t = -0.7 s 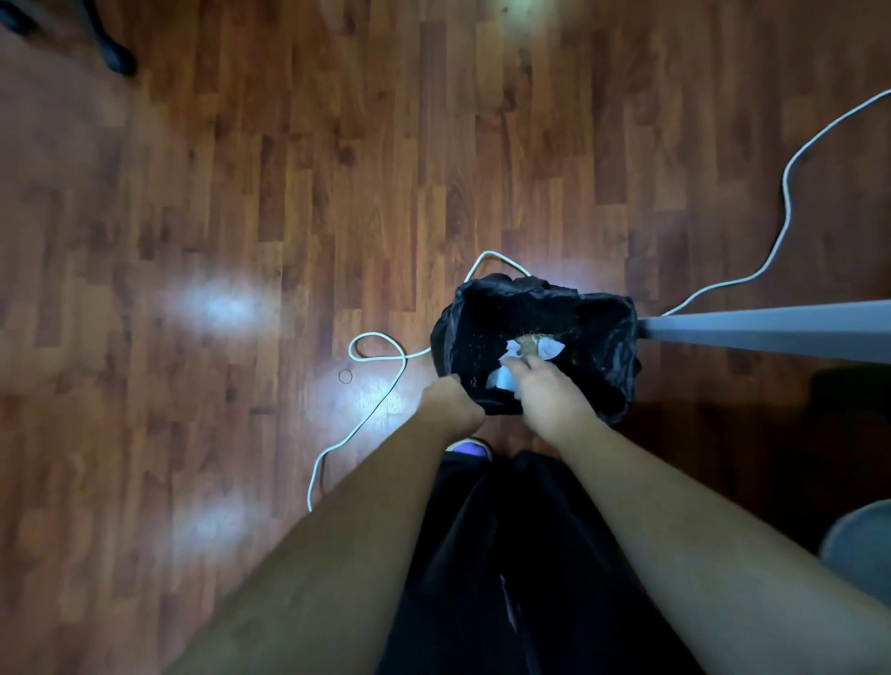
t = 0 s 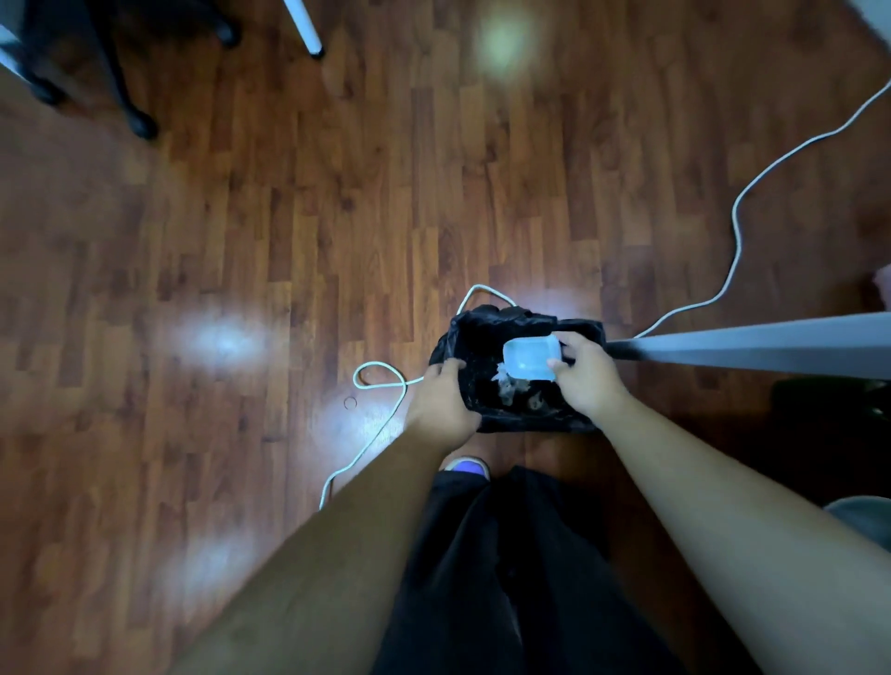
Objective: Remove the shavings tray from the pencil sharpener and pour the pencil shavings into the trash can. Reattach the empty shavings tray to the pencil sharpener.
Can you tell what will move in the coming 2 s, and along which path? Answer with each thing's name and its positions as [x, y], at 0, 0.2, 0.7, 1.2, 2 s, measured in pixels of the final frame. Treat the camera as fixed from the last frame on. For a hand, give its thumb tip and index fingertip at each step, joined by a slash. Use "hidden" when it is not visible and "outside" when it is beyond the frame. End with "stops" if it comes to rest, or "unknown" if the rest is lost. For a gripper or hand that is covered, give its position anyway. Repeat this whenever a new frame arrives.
light blue shavings tray: [530, 358] [548, 302] hidden hidden hidden
left hand: [475, 414]/[463, 363] [521, 365]/[502, 261] unknown
right hand: [552, 361]/[551, 335] [586, 306]/[568, 281] unknown

